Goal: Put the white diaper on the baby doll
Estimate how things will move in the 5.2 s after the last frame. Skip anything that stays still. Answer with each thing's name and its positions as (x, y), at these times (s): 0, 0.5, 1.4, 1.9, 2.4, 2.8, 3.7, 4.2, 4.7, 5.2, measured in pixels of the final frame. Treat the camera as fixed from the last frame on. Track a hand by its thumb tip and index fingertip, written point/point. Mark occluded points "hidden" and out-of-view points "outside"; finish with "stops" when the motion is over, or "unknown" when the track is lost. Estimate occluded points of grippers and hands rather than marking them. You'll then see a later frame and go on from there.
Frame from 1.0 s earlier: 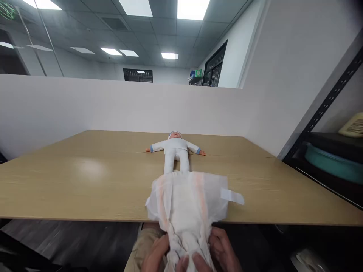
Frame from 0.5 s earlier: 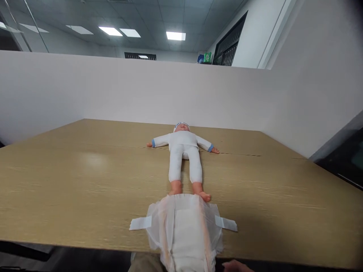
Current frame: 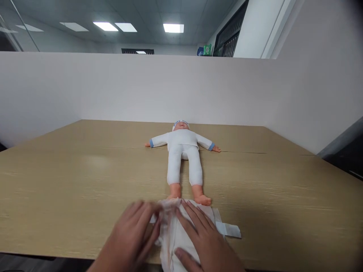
white diaper: (184, 238) (185, 242) (183, 195) (183, 173) (183, 172) (183, 172) (183, 173) (185, 157) (183, 149) (183, 163)
baby doll in white outfit: (183, 144) (184, 145) (179, 135) (179, 134) (182, 143) (182, 144) (182, 144) (182, 144) (182, 143) (182, 155)
left hand: (156, 220)/(163, 213) (181, 191)/(202, 189) (198, 136)/(200, 128) (198, 138)/(201, 129) (180, 173)/(188, 160) (158, 182)/(174, 172) (179, 192)/(174, 173) (173, 150)/(175, 153) (177, 135)/(176, 139) (167, 142)/(166, 142)

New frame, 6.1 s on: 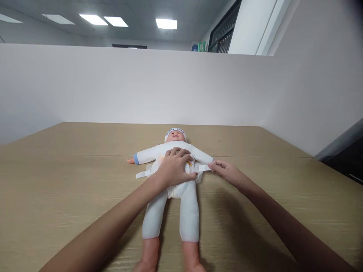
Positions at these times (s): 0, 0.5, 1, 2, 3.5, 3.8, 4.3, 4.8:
left hand: (197, 175)/(194, 162) (185, 173)/(186, 152) (165, 168)/(172, 153) (153, 160)/(145, 170) (178, 197)/(165, 194) (175, 196)/(164, 200) stops
right hand: (206, 164)/(213, 173) (185, 163)/(185, 160) (192, 177)/(186, 158) (163, 166)/(170, 165) (183, 193)/(188, 199) (182, 199)/(183, 200) (179, 200)/(183, 197) (179, 200)/(184, 196)

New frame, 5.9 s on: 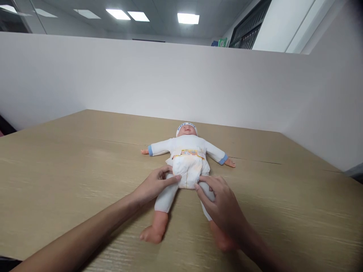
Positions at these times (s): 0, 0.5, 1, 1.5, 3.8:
baby doll in white outfit: (187, 155) (187, 155) (187, 155) (187, 155) outside
right hand: (198, 186)/(196, 184) (196, 189)/(196, 182) (199, 181)/(200, 182) (197, 180)/(196, 183) outside

